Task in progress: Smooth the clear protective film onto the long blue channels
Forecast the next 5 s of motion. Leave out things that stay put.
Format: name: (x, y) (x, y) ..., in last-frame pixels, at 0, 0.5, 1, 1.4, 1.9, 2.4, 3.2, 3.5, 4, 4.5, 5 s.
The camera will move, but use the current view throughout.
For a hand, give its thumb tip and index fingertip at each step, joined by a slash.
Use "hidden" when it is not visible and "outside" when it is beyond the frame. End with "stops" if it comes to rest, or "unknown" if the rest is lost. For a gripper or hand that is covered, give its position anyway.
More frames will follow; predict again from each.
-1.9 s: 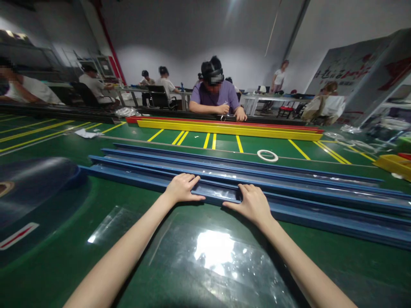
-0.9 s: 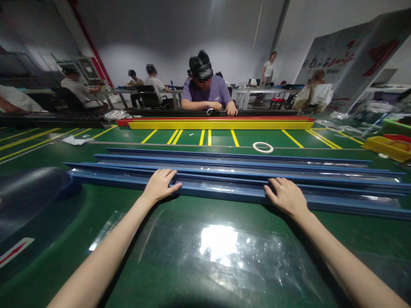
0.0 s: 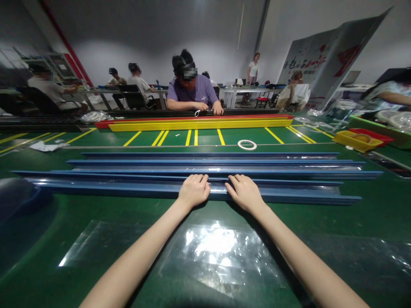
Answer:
long blue channel: (189, 187) (156, 187) (144, 187) (139, 190) (132, 194) (132, 194) (137, 192) stops
left hand: (207, 183)/(208, 178) (177, 183)/(182, 178) (184, 185)/(184, 179) (224, 189)/(222, 181) (221, 198)/(220, 189) (220, 199)/(221, 188) (220, 199)/(220, 194) (219, 200)/(220, 193) (219, 203)/(222, 190) (218, 203)/(222, 190) (217, 200)/(220, 191)
right hand: (226, 184)/(229, 181) (270, 186)/(269, 181) (258, 187)/(257, 187) (242, 187)/(244, 187) (243, 186)/(245, 184) (243, 196)/(244, 183) (235, 241)/(241, 229) (243, 263)/(241, 236) (242, 255)/(238, 232) (241, 247)/(239, 235) (237, 240)/(238, 237)

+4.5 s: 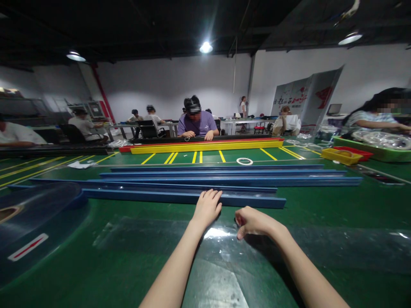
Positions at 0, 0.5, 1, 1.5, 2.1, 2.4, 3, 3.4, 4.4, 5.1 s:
clear protective film strip: (215, 240) (215, 238) (219, 229) (223, 218) (222, 201) (218, 193) (197, 188) (180, 188) (172, 191) (171, 191)
left hand: (220, 203)/(223, 193) (219, 200)/(222, 194) (221, 199)/(220, 203) (221, 199)/(223, 193) (224, 202)/(228, 194) (227, 204)/(227, 191) (222, 199)/(219, 190) (219, 197)/(215, 190) (228, 204)/(229, 196) (226, 202)/(227, 195)
right hand: (242, 240)/(240, 230) (238, 233)/(239, 231) (238, 222)/(235, 218) (243, 197)/(239, 199) (236, 198)/(232, 185) (230, 201)/(228, 188) (239, 197)/(247, 188) (235, 199)/(242, 189) (232, 198)/(234, 191) (233, 197)/(235, 190)

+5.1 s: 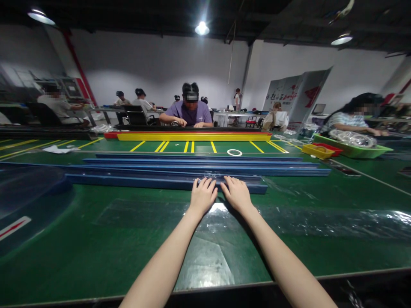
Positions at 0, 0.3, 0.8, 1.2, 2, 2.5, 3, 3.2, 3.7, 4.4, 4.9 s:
clear protective film strip: (162, 177) (159, 177) (157, 178) (156, 177) (152, 176) (149, 176) (147, 176) (146, 176) stops
left hand: (216, 188)/(216, 183) (209, 183)/(208, 181) (212, 184)/(210, 183) (214, 186)/(213, 180) (217, 190)/(218, 182) (217, 189)/(218, 182) (217, 188)/(216, 183) (213, 186)/(212, 181) (216, 189)/(217, 182) (215, 186)/(214, 184) (218, 190)/(219, 183)
right hand: (223, 184)/(225, 178) (236, 178)/(240, 177) (225, 181)/(228, 176) (228, 182)/(233, 181) (267, 182)/(269, 184) (265, 181)/(265, 183) (264, 182)/(261, 183) (259, 182)/(255, 184) (253, 181)/(250, 183) (249, 180)/(247, 186) (225, 190)/(221, 185)

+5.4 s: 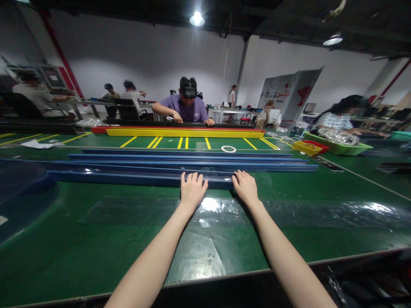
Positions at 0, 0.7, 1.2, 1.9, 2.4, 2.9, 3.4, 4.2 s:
right hand: (234, 177)/(234, 172) (233, 177)/(234, 173) (222, 182)/(224, 173) (243, 185)/(243, 181) (243, 185)/(242, 181) (243, 186)/(242, 183) (243, 186)/(242, 184) (243, 185)/(244, 186)

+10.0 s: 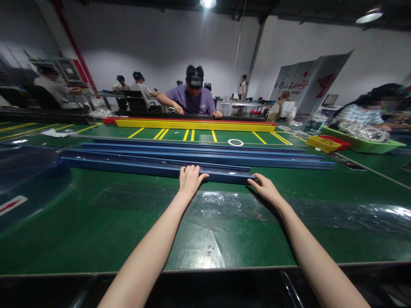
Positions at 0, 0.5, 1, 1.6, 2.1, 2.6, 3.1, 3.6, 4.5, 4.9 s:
long blue channel: (137, 166) (136, 166) (136, 167) (134, 164) (134, 166) (134, 165) (140, 165) (166, 169) (161, 169) (161, 168)
clear protective film strip: (138, 163) (138, 163) (137, 163) (135, 160) (136, 162) (135, 162) (141, 161) (166, 166) (163, 165) (163, 165)
right hand: (248, 180)/(250, 181) (248, 180)/(249, 181) (249, 179)/(249, 177) (232, 165)/(233, 168) (216, 161)/(217, 168) (217, 163)/(218, 169) (223, 164)/(225, 170) (250, 167)/(250, 175) (246, 167)/(246, 174) (246, 169)/(243, 174)

